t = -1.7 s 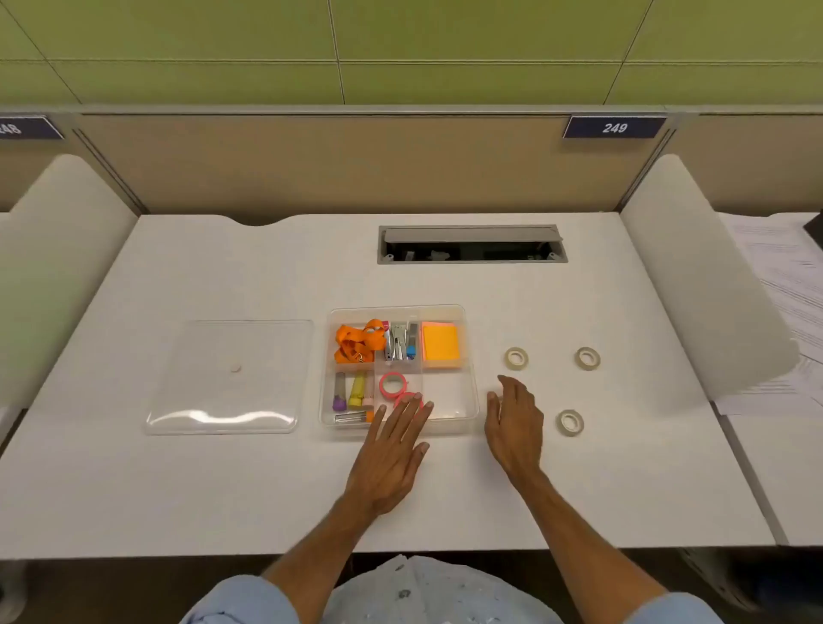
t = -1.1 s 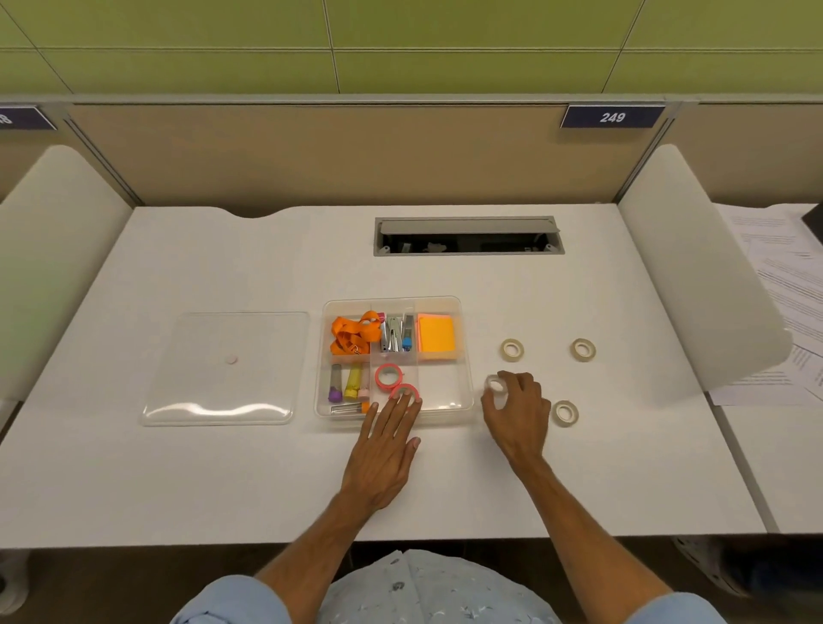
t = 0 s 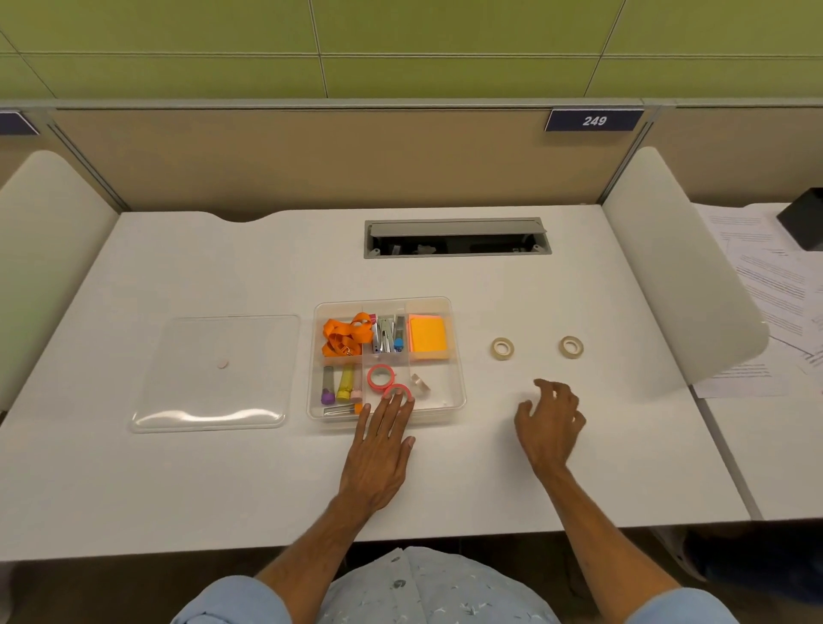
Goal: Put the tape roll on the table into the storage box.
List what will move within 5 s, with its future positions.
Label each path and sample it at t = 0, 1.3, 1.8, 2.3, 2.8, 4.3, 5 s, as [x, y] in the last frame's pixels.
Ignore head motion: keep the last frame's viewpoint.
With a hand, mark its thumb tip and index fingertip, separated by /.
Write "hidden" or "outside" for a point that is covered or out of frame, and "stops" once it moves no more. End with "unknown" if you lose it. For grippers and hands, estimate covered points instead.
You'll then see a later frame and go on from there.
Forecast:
clear tape roll: [502, 349] [502, 349] [502, 349] [500, 352] [498, 377] [443, 391] [443, 391]
clear tape roll: [571, 346] [571, 346] [571, 346] [571, 346] [571, 346] [572, 347] [512, 374]
right hand: [530, 412]/[540, 392] [443, 392]/[446, 371] [506, 378]/[505, 354] [506, 387]/[508, 358] [499, 391]/[504, 382] [550, 381]/[565, 356] [501, 385]/[512, 368]

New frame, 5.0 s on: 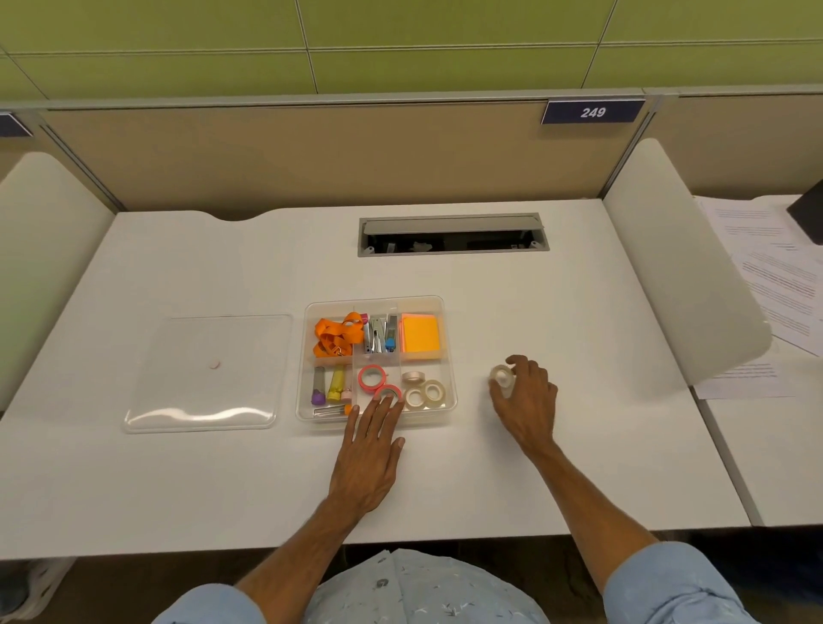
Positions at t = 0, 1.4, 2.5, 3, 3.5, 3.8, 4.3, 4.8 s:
clear tape roll: [502, 376] [430, 388] [426, 370] stops
right hand: [492, 386]/[503, 369] [421, 394]/[433, 378] [430, 395]/[428, 375] [437, 386]/[434, 379] [429, 399]/[435, 395] [431, 388]/[439, 382] [430, 402]/[432, 382] [429, 391]/[430, 379]

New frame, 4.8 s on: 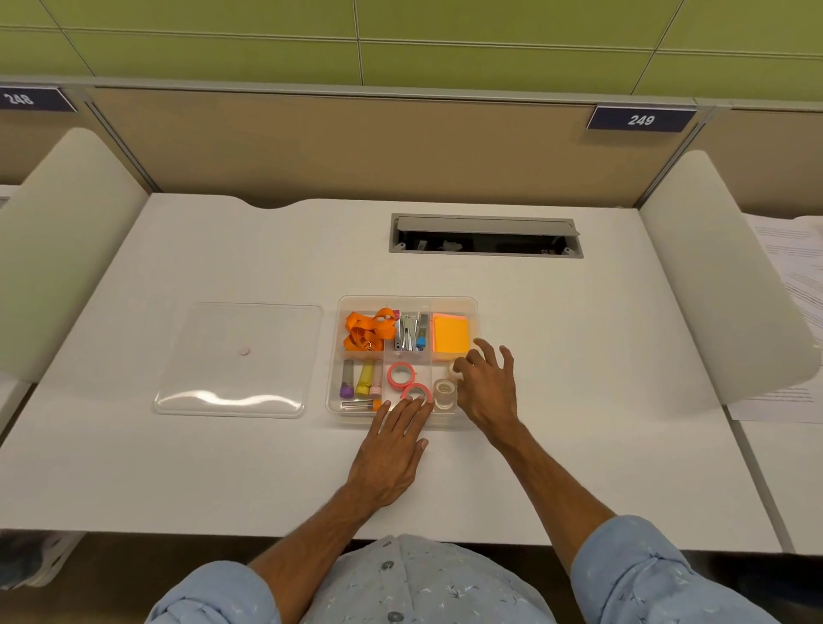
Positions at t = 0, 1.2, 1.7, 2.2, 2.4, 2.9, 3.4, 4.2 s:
clear tape roll: [445, 390] [445, 390] [445, 390] [445, 390] [445, 390] [446, 389] [461, 398] hidden
right hand: [459, 392]/[461, 380] [470, 406]/[472, 412] [471, 400]/[470, 379] [466, 403]/[469, 377] [466, 400]/[467, 377] [451, 399]/[451, 396] [479, 404]/[470, 400] [463, 405]/[451, 395]

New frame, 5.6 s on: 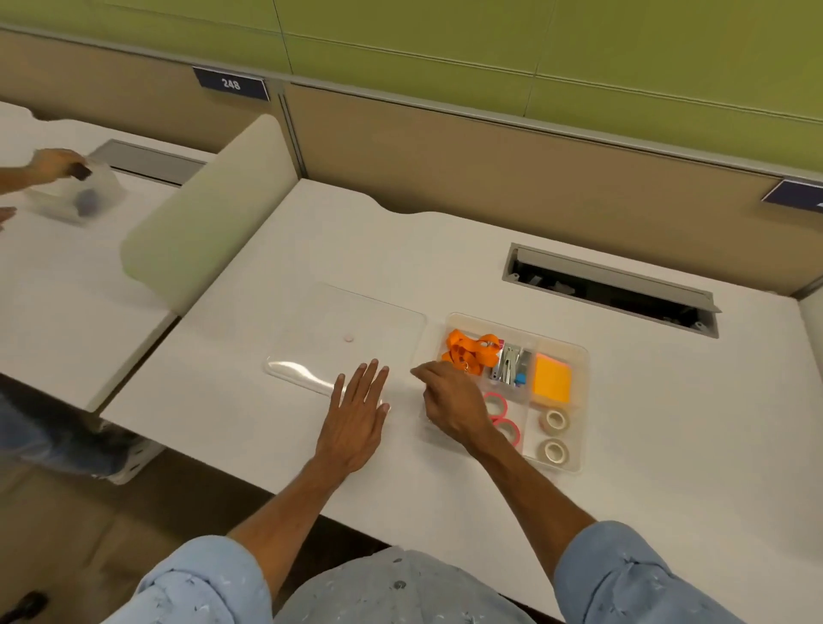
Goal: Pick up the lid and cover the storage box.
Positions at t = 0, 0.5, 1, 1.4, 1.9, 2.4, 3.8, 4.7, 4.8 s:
clear plastic lid: [347, 340] [347, 340] [344, 345] [310, 338] [343, 300] [428, 327] [502, 386] stops
left hand: [379, 404]/[377, 371] [340, 415]/[340, 400] [339, 424]/[343, 381] [309, 363]/[329, 346] [309, 288]/[275, 237] [352, 326]/[356, 306] [426, 379]/[427, 358] [465, 386]/[442, 358] [464, 386]/[438, 358]
right hand: [430, 393]/[414, 376] [383, 427]/[377, 411] [372, 419]/[370, 405] [371, 381]/[364, 349] [410, 321]/[403, 317] [514, 345]/[517, 324] [595, 410]/[594, 398] [551, 411]/[578, 388] [550, 410]/[582, 389]

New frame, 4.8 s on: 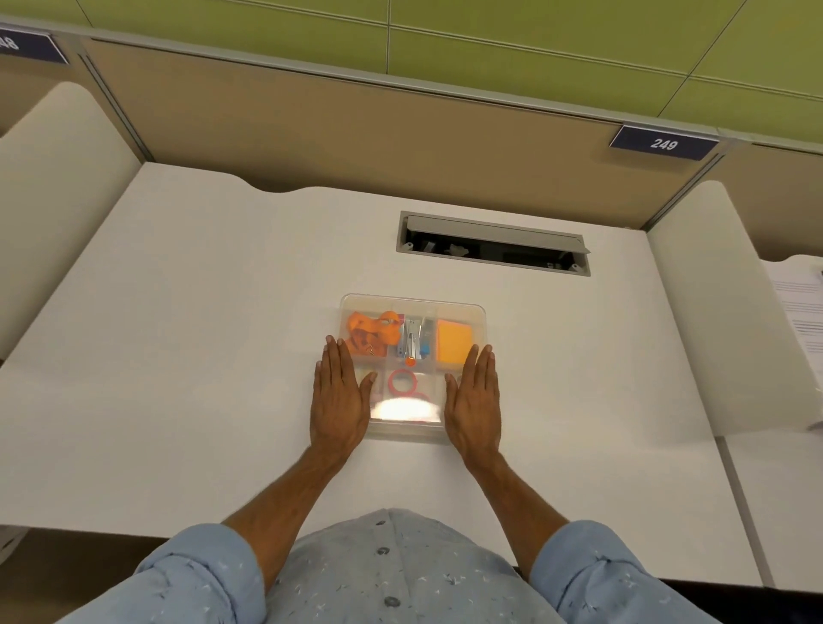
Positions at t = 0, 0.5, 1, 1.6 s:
left hand: [368, 371]/[338, 347] [373, 372]/[347, 343] [379, 329]/[363, 300] [378, 326]/[364, 297]
right hand: [454, 376]/[481, 350] [457, 378]/[477, 349] [455, 327]/[467, 304] [444, 330]/[465, 304]

